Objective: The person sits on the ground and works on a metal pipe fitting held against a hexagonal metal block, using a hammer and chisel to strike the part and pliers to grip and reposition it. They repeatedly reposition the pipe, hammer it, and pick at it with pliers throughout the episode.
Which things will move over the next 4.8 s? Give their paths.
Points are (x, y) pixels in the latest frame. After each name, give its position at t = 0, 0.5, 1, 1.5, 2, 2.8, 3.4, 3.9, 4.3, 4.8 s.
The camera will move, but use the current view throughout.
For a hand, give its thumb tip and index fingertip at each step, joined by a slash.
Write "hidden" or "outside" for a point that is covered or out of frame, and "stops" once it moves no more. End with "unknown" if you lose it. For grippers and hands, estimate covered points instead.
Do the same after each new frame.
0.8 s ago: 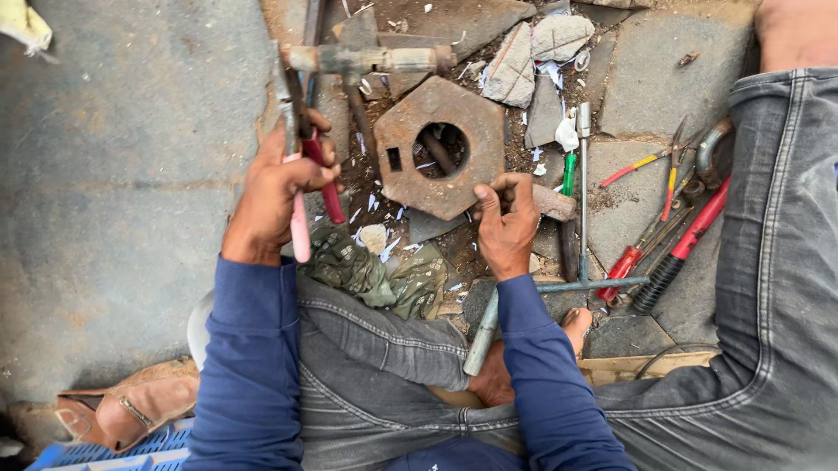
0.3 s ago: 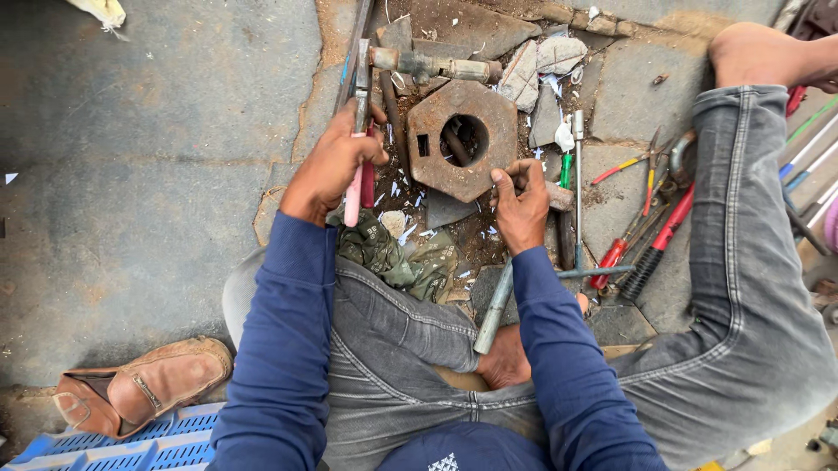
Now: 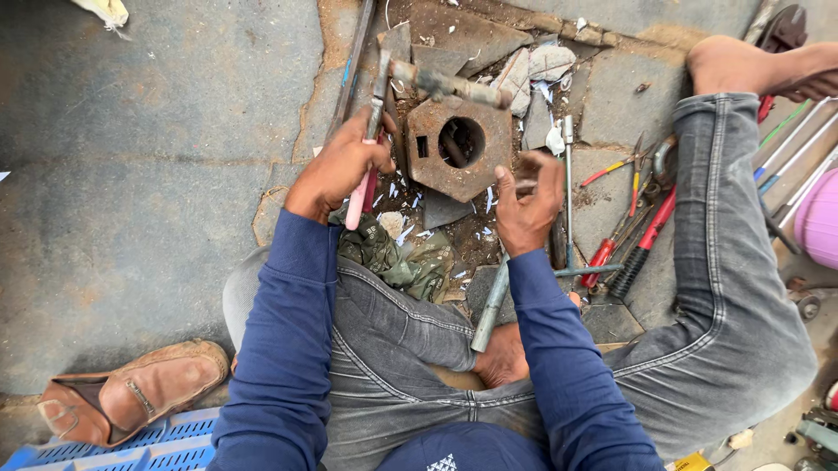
pliers with pink and red handles: (371, 141) (387, 148) (392, 156) (381, 149) (377, 158) (382, 165) (385, 163) (379, 160) (373, 155) (371, 147)
hammer with steel pipe handle: (507, 272) (507, 272) (507, 272) (507, 272) (506, 258) (480, 201) (475, 187) (521, 205) (507, 240) (480, 267)
metal pipe fitting: (443, 84) (457, 103) (465, 113) (447, 96) (425, 99) (419, 112) (416, 110) (417, 110) (412, 106) (417, 97)
left hand: (382, 161)/(392, 128) (396, 173)/(410, 145) (403, 185)/(417, 143) (396, 168)/(388, 127) (397, 163)/(393, 152) (406, 158)/(400, 166) (404, 161)/(390, 156) (395, 166)/(373, 155) (390, 153)/(365, 139) (385, 147)/(358, 124)
right hand: (497, 165)/(521, 156) (475, 135)/(505, 115) (503, 129)/(509, 140) (497, 131)/(520, 113) (497, 246)/(502, 244) (464, 186)/(485, 183) (468, 190)/(488, 187) (506, 212)/(509, 212) (507, 223)/(495, 239) (461, 248)/(464, 262)

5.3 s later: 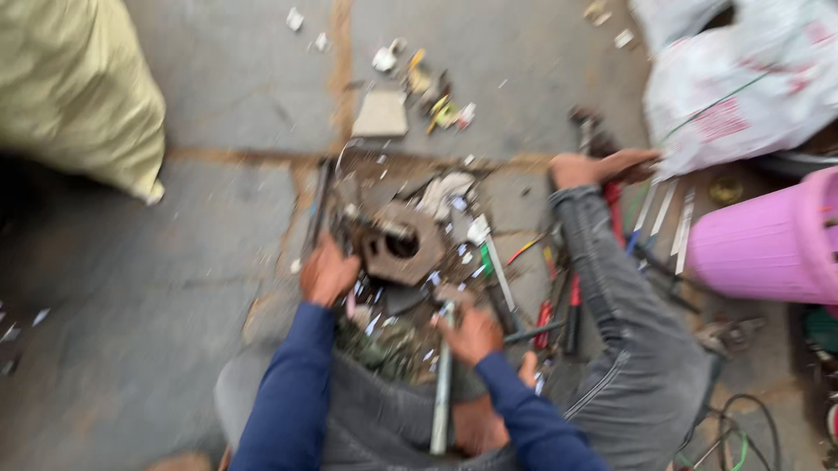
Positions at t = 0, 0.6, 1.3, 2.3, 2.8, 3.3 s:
pliers with pink and red handles: (340, 255) (340, 257) (336, 252) (353, 249) (357, 246) (347, 244)
metal pipe fitting: (380, 224) (368, 219) (362, 208) (394, 204) (400, 203) (491, 117)
short rusty pipe piece: hidden (399, 234) (456, 196) (443, 89) stops
left hand: (349, 258)/(327, 241) (350, 259)/(320, 235) (349, 256)/(344, 244) (359, 266)/(375, 245) (360, 263)/(386, 239) (357, 254)/(368, 229)
right hand: (432, 321)/(462, 315) (400, 247)/(412, 236) (461, 194)/(450, 196) (403, 222)/(417, 192) (402, 213)/(412, 196) (479, 118)/(489, 112)

